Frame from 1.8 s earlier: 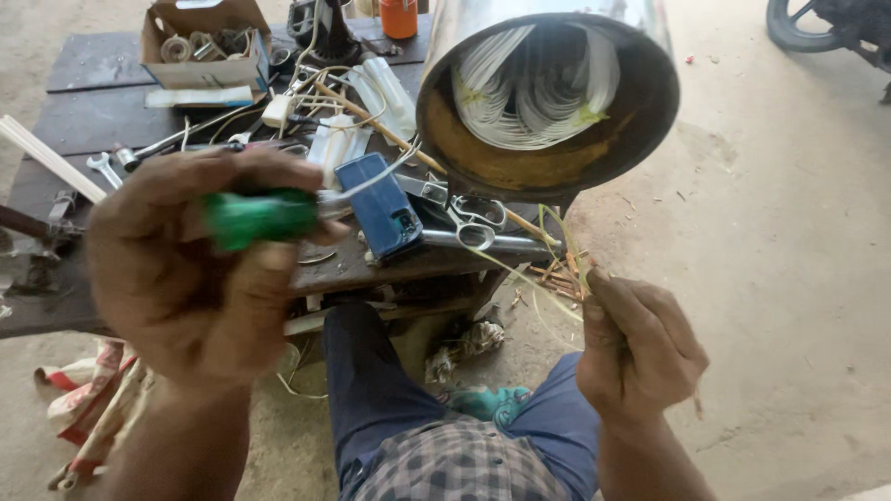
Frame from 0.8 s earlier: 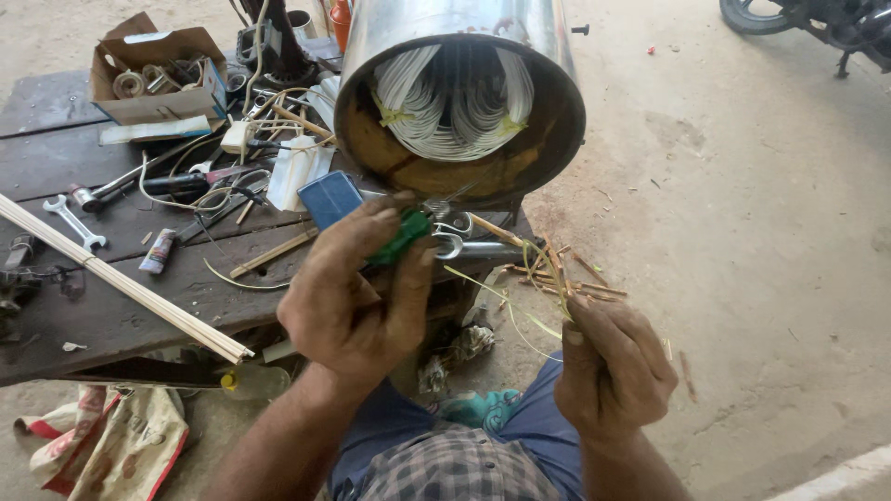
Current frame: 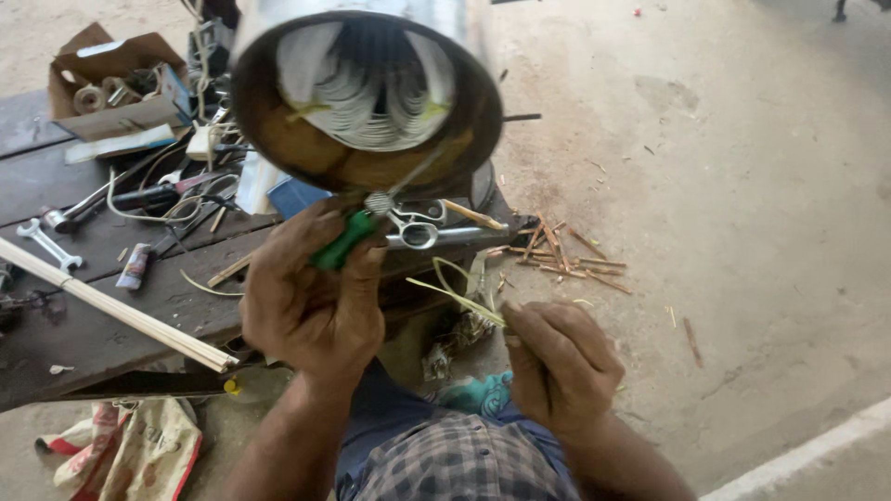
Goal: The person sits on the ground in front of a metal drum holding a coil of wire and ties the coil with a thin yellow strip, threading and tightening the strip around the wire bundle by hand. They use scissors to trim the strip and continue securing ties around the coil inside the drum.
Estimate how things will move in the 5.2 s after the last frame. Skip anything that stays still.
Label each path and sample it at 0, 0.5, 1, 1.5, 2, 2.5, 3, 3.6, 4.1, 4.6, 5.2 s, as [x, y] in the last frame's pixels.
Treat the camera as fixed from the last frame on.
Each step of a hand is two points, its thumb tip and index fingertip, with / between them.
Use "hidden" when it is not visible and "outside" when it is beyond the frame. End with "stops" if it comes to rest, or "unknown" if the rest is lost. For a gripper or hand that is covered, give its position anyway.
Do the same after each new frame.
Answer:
green-handled screwdriver: [369, 216] [368, 231] [328, 183] [365, 181] [400, 180] [423, 133] [282, 171] [343, 217] [356, 230] [367, 241] [377, 256]
thin yellow tying strip: [473, 305] [478, 318] [466, 328] [449, 338] [451, 340] [432, 331] [431, 320] [415, 326] [410, 330] [415, 328] [393, 174]
left hand: [373, 243]/[329, 224] [398, 204]/[386, 180] [376, 223]/[389, 181] [400, 251]/[428, 215] [395, 214]/[409, 165] [412, 160]/[406, 99] [293, 178]/[250, 131] [342, 215]/[335, 223] [351, 168]/[333, 150] [381, 237]/[358, 251] [411, 297]/[381, 264]
right hand: [510, 323]/[515, 309] [512, 338]/[518, 320] [497, 347]/[505, 328] [484, 355]/[486, 337] [483, 354]/[484, 339] [468, 346]/[464, 330] [465, 336]/[461, 320] [450, 342]/[442, 322] [445, 342]/[435, 324] [450, 339]/[436, 321] [417, 196]/[428, 196]

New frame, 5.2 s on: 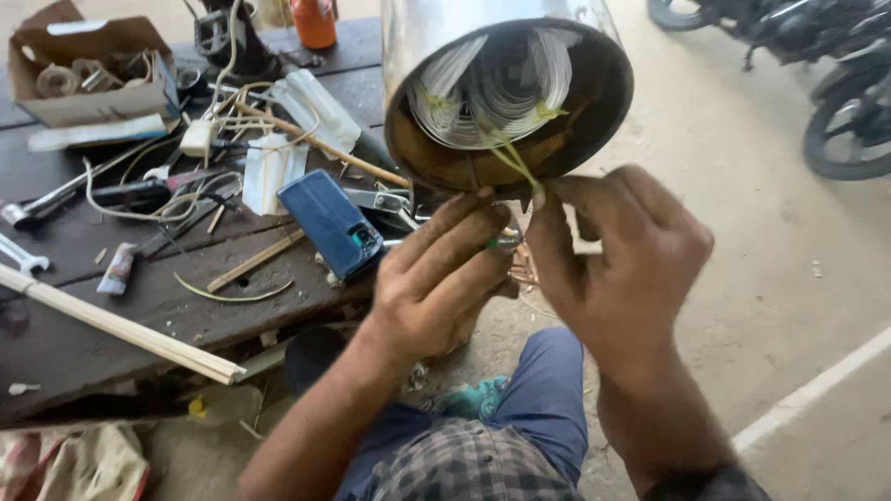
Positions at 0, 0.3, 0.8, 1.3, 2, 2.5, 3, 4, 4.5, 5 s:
green-handled screwdriver: [493, 242] [501, 243] [496, 273] [491, 269] [486, 229] [486, 229] [486, 229] [502, 256] [511, 251] [476, 106]
thin yellow tying strip: [523, 170] [522, 163] [495, 151] [479, 148] [488, 243] [463, 262] [506, 172] [505, 155] [558, 300] [489, 329]
left hand: [524, 279]/[500, 248] [515, 268]/[511, 252] [489, 264]/[492, 237] [488, 271]/[482, 235] [419, 229]/[452, 204] [422, 243]/[431, 244] [462, 249]/[452, 208] [493, 253]/[475, 213] [497, 243]/[478, 201] [494, 143]/[485, 142]
right hand: [545, 189]/[557, 189] [537, 169]/[551, 171] [504, 156]/[515, 162] [479, 153]/[492, 147] [525, 283]/[542, 270] [467, 305]/[490, 259] [534, 203]/[548, 216] [481, 136]/[504, 145] [479, 149]/[482, 129] [524, 162]/[521, 132]

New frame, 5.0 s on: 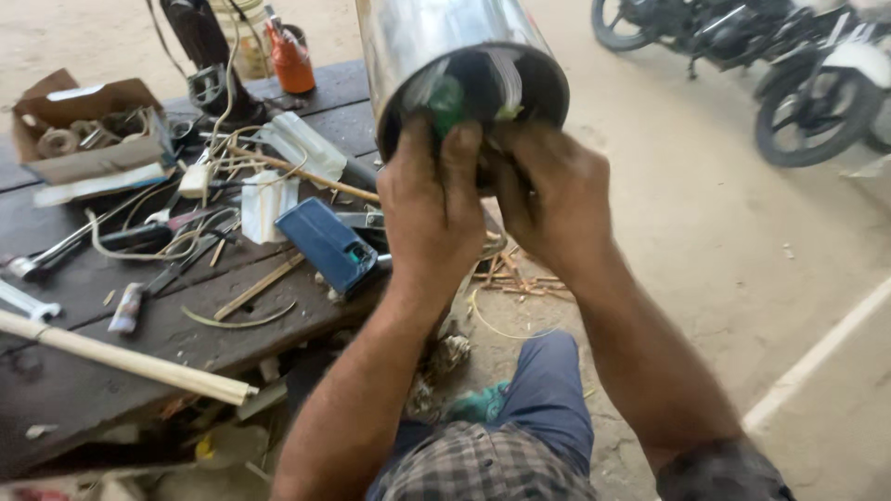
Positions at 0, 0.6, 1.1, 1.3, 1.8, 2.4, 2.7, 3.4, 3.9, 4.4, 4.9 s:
green-handled screwdriver: [445, 106] [387, 131] [507, 390] [302, 254] [268, 254] stops
thin yellow tying strip: [480, 299] [521, 166] [475, 167] [482, 190] [545, 134] [536, 107] [509, 127] [484, 254] [550, 257] [515, 189] [516, 279]
left hand: [465, 132]/[457, 134] [428, 136]/[459, 157] [525, 327]/[523, 321] [311, 247]/[303, 227] [418, 234]/[411, 207] [453, 219]/[462, 198] [466, 216]/[446, 194] [453, 311]/[439, 309] [546, 303]/[532, 303] [608, 275]/[595, 263] [647, 131]/[597, 131]
right hand: [493, 150]/[486, 121] [500, 170]/[501, 151] [493, 159]/[498, 140] [508, 210]/[503, 185] [566, 185]/[567, 153] [556, 136]/[568, 125] [522, 182]/[531, 158] [511, 364]/[525, 357] [694, 371]/[647, 365] [566, 427]/[561, 383] [481, 437]/[511, 435]

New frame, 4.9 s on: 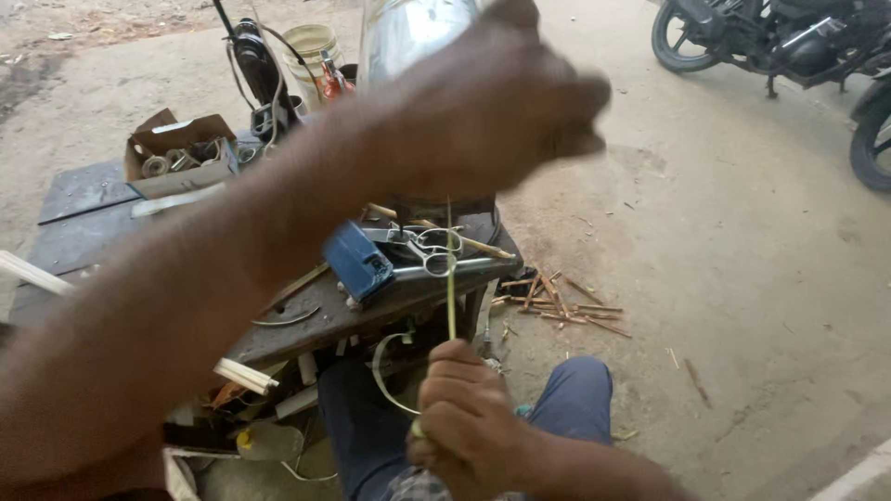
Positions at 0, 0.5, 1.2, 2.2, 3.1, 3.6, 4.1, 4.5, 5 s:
thin yellow tying strip: [451, 285] [452, 245] [495, 262] [455, 202] [455, 218] [453, 209] [459, 201] [481, 223] [464, 246]
left hand: [580, 145]/[534, 146] [506, 36]/[510, 55] [466, 169]/[449, 130] [434, 183]/[431, 164] [437, 231]/[437, 214] [428, 243]/[439, 224] [419, 182]/[431, 186] [414, 180]/[440, 166] [398, 148]/[403, 127]
right hand: [413, 437]/[446, 440] [434, 421]/[453, 424] [451, 294]/[458, 237] [490, 285]/[496, 240] [477, 254]/[455, 262] [473, 251]/[445, 254] [485, 264]/[476, 260] [486, 256]/[474, 255] [488, 294]/[462, 307]

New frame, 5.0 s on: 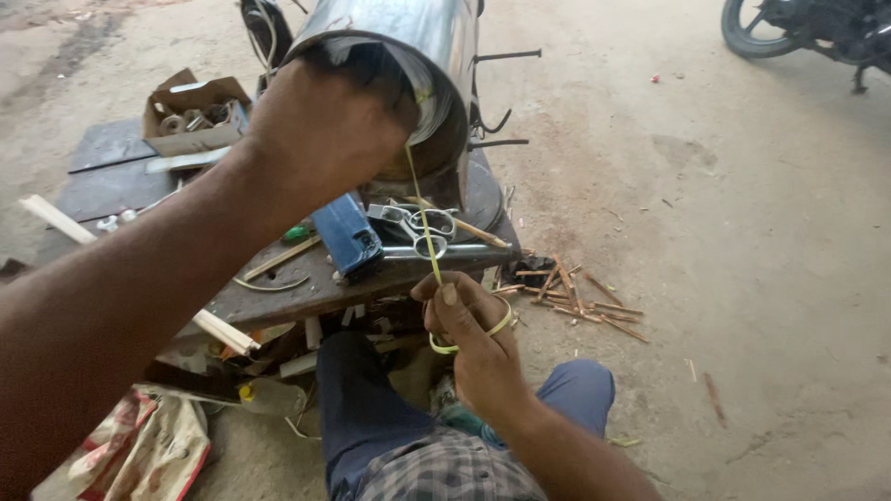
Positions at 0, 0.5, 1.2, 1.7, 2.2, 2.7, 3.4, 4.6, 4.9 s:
thin yellow tying strip: [427, 237] [439, 243] [404, 199] [427, 157] [419, 166] [423, 162] [407, 172] [456, 204] [463, 217]
left hand: [367, 123]/[373, 100] [376, 127]/[385, 109] [386, 294]/[398, 276] [407, 284]/[386, 235] [405, 260]/[415, 217] [382, 223]/[379, 173] [366, 178]/[371, 124] [377, 150]/[375, 125] [387, 137]/[383, 114]
right hand: [444, 291]/[417, 301] [453, 321]/[434, 326] [422, 267]/[416, 229] [439, 201]/[439, 177] [439, 231]/[431, 208] [433, 211]/[440, 200] [453, 206]/[456, 153] [501, 269]/[486, 278] [503, 291]/[485, 292]

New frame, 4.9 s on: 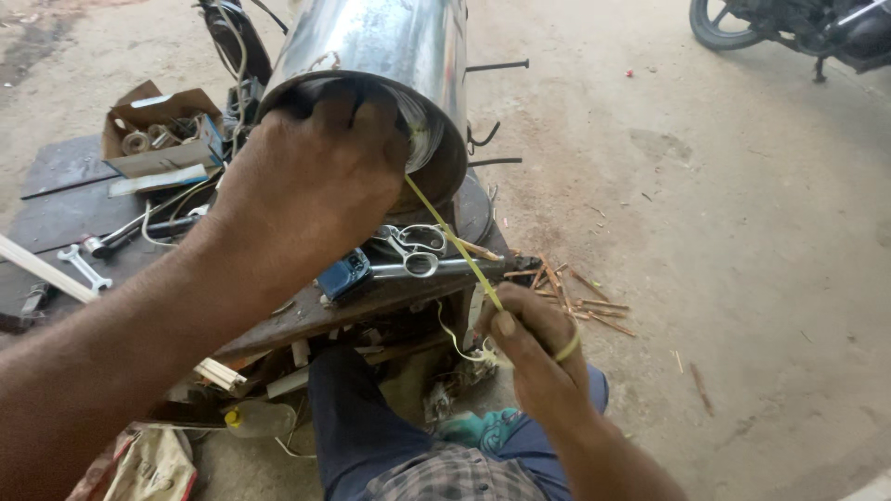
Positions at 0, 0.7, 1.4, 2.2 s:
thin yellow tying strip: [457, 244] [442, 292] [453, 279] [457, 291]
left hand: [371, 163]/[366, 139] [360, 143]/[333, 133] [366, 162]/[325, 161] [373, 166]/[348, 150]
right hand: [502, 319]/[482, 319] [465, 367]/[442, 364] [477, 356]/[463, 347] [490, 384]/[482, 360]

